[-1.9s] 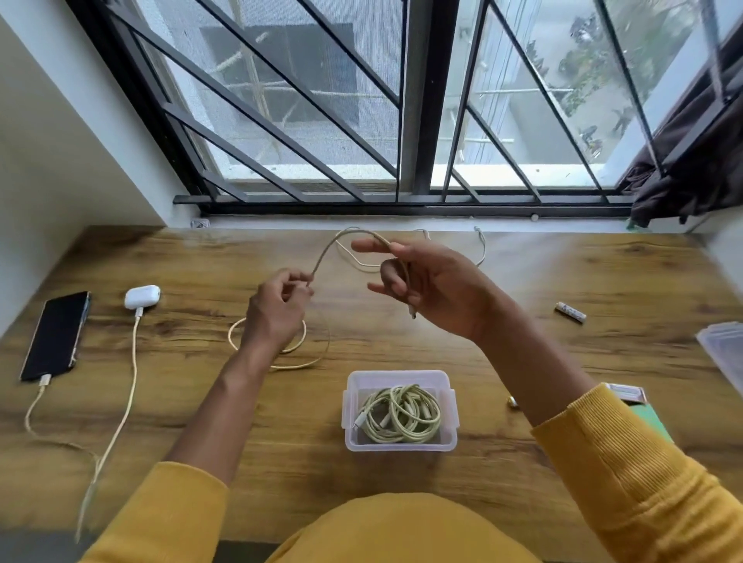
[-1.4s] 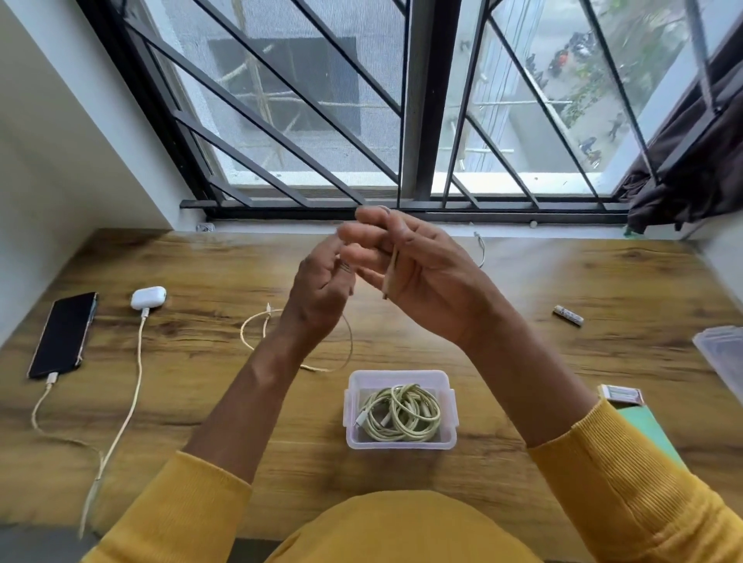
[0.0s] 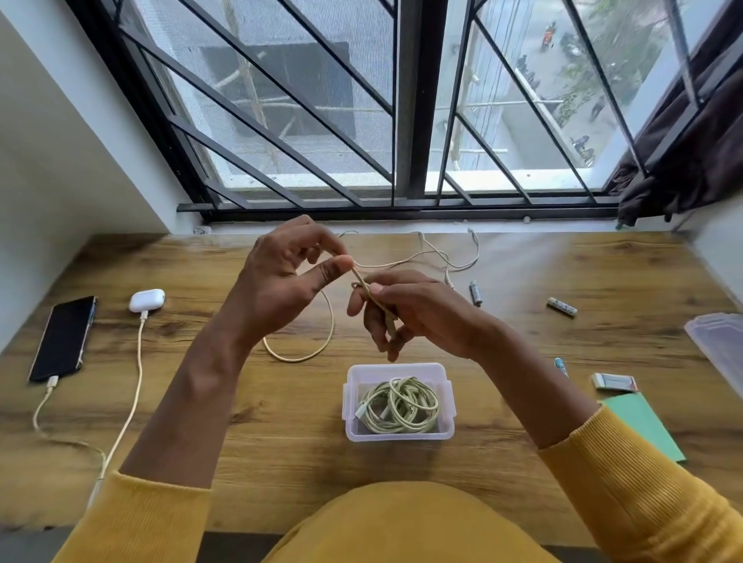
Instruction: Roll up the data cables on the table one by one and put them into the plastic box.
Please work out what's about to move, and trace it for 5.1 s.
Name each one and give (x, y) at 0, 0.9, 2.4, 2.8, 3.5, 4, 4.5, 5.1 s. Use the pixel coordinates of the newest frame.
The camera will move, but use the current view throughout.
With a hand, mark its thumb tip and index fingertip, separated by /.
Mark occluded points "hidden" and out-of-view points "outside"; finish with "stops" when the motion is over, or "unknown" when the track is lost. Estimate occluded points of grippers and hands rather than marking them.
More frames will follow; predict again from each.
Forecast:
beige braided data cable: (354, 276) (400, 286) (400, 274) (372, 291) (394, 249) (404, 246) (372, 285) (389, 264)
left hand: (354, 260)/(344, 261) (397, 310)/(408, 315) (399, 306)/(395, 314) (365, 282)/(362, 270) (350, 261)/(357, 274) (387, 305)/(392, 289) (348, 261)/(350, 263) (357, 292)/(369, 289)
right hand: (373, 289)/(357, 312) (397, 231)/(384, 214) (401, 234)/(383, 224) (377, 250)/(350, 319) (395, 206)/(362, 214) (388, 250)/(377, 243) (376, 242)/(345, 312) (388, 235)/(361, 235)

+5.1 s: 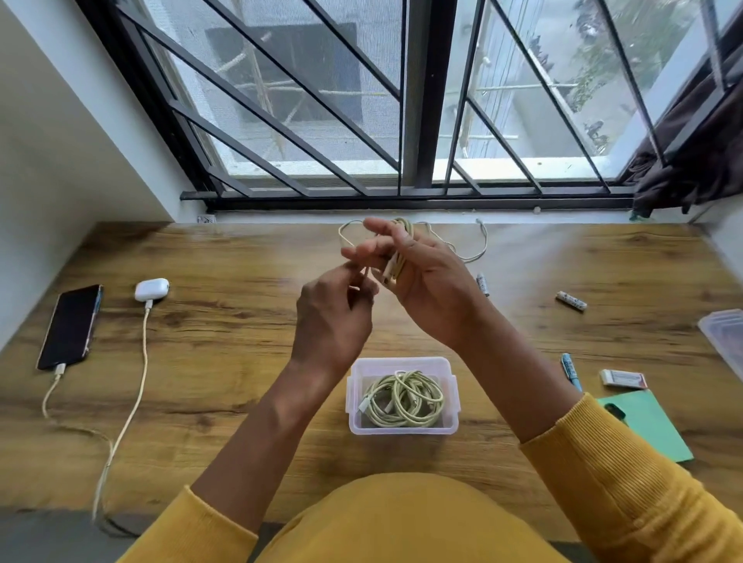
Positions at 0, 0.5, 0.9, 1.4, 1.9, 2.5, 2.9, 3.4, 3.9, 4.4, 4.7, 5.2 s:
beige braided data cable: (395, 258) (405, 259) (401, 257) (396, 259) (384, 254) (358, 250) (320, 261) (349, 262) (348, 265) (353, 275) (351, 285) (360, 281)
left hand: (361, 286)/(374, 282) (387, 278)/(380, 257) (377, 272)/(379, 254) (386, 274)/(381, 255) (365, 274)/(360, 264) (336, 264)/(338, 263) (305, 260)/(305, 268) (324, 265)/(334, 273) (323, 269)/(336, 277) (331, 280)/(343, 286) (327, 279)/(335, 289) (337, 278)/(340, 287)
right hand: (394, 228)/(365, 227) (409, 225)/(379, 221) (408, 226)/(372, 218) (405, 228)/(369, 219) (402, 225)/(359, 236) (350, 264)/(335, 265) (376, 282)/(359, 287) (383, 267)/(365, 268) (384, 270)/(388, 257) (375, 280)/(367, 274) (375, 283)/(368, 271) (353, 289)/(345, 245)

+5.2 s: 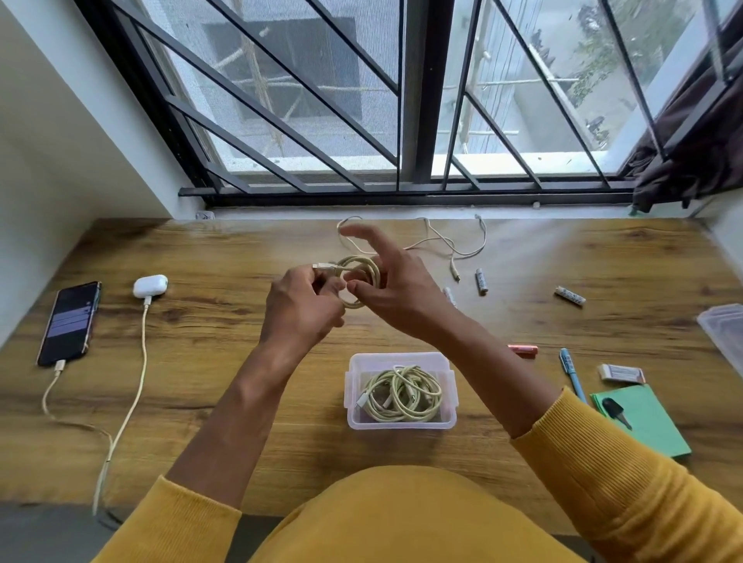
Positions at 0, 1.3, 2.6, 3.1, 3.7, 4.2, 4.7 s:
beige braided data cable: (358, 276) (350, 266) (366, 287) (373, 289) (373, 270) (368, 256) (369, 261)
left hand: (335, 274)/(338, 282) (321, 259)/(331, 268) (340, 294)/(348, 303) (344, 283)/(345, 298) (345, 261)/(354, 269) (340, 262)/(341, 258) (350, 256)/(358, 265)
right hand: (351, 284)/(343, 240) (385, 285)/(375, 277) (351, 274)/(350, 264) (378, 264)/(388, 263) (385, 259)/(389, 255) (383, 244)/(386, 237) (381, 245)/(383, 237)

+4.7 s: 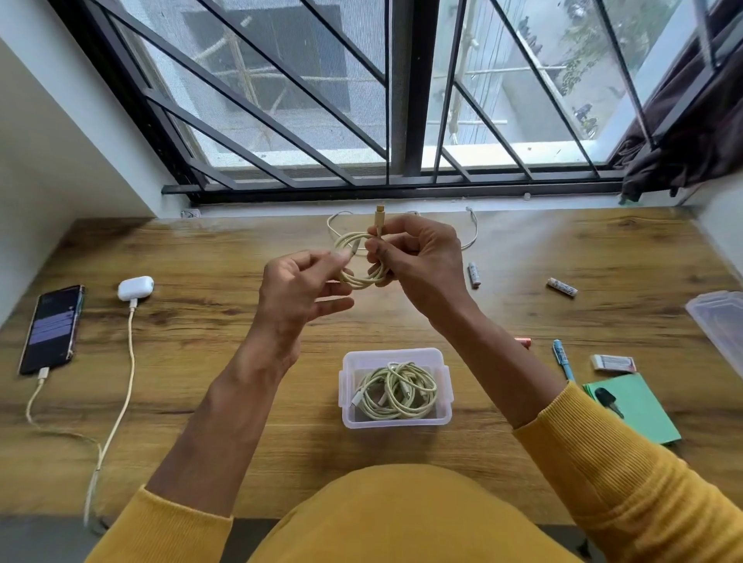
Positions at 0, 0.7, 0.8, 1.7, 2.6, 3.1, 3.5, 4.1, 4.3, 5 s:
beige braided data cable: (360, 259) (354, 264) (352, 261) (353, 265) (354, 264) (350, 265) (346, 267) (346, 266) (347, 267) (350, 275)
left hand: (340, 255)/(349, 263) (354, 253)/(356, 268) (342, 243)/(338, 252) (316, 241)/(334, 244) (335, 251)/(331, 248) (336, 266)/(333, 255) (327, 263)/(326, 235) (343, 261)/(337, 234) (343, 254)/(340, 235) (344, 261)/(341, 237)
right hand: (372, 242)/(374, 234) (365, 248)/(367, 243) (365, 245)/(367, 241) (366, 247)/(367, 244) (363, 244)/(363, 237) (359, 246)/(361, 240) (351, 252)/(366, 248) (358, 264)/(365, 261) (357, 265)/(362, 263) (367, 274)/(356, 262)

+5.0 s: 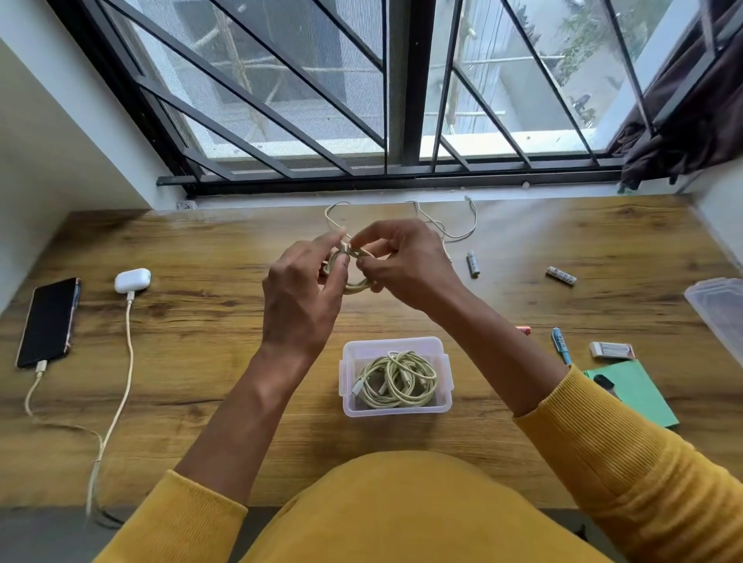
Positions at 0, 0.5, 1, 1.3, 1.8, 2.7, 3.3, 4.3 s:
beige braided data cable: (349, 263) (345, 267) (352, 263) (355, 263) (372, 298) (382, 370) (365, 373) (365, 365)
left hand: (343, 249)/(340, 225) (317, 243)/(323, 239) (331, 244)/(332, 241) (327, 252)/(331, 244) (353, 301)/(347, 278) (369, 361)/(369, 347) (345, 359)/(350, 350) (347, 339)/(351, 334)
right hand: (366, 262)/(355, 250) (365, 262)/(348, 247) (367, 258)/(370, 241) (365, 256)/(375, 244) (377, 293)/(374, 291) (390, 354)/(393, 351) (375, 355)/(376, 352) (384, 333)/(377, 329)

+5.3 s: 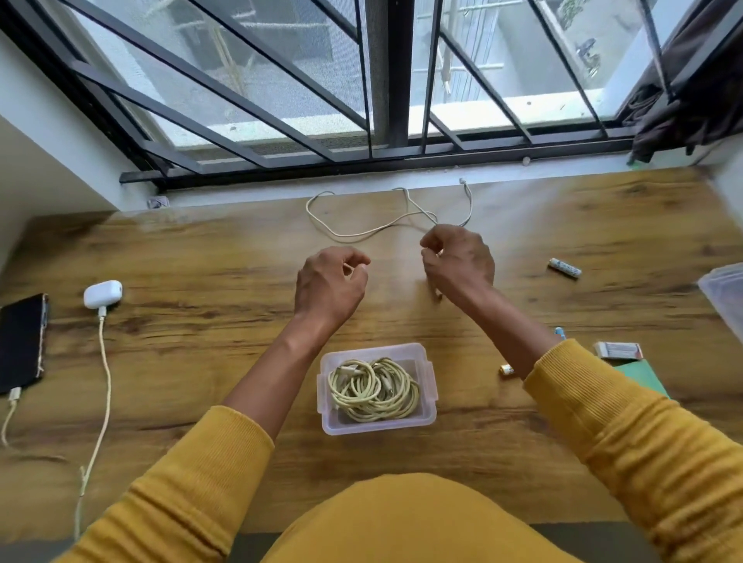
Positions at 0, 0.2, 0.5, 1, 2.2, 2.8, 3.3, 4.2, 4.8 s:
thin white data cable: (395, 221) (395, 221) (395, 218) (377, 203) (364, 249) (351, 279) (322, 278) (349, 221) (334, 243)
left hand: (362, 264)/(368, 261) (370, 260)/(377, 258) (375, 254)/(382, 251) (366, 228)/(362, 187) (351, 285)/(365, 290) (348, 289)/(349, 280) (315, 269)/(316, 276) (317, 264)/(331, 259) (332, 291)/(330, 308)
right hand: (427, 249)/(422, 244) (436, 240)/(438, 236) (435, 237)/(440, 233) (396, 234)/(394, 233) (389, 223)/(363, 181) (361, 257)/(335, 239) (328, 282)/(330, 323) (363, 211)/(331, 192) (326, 253)/(316, 214)

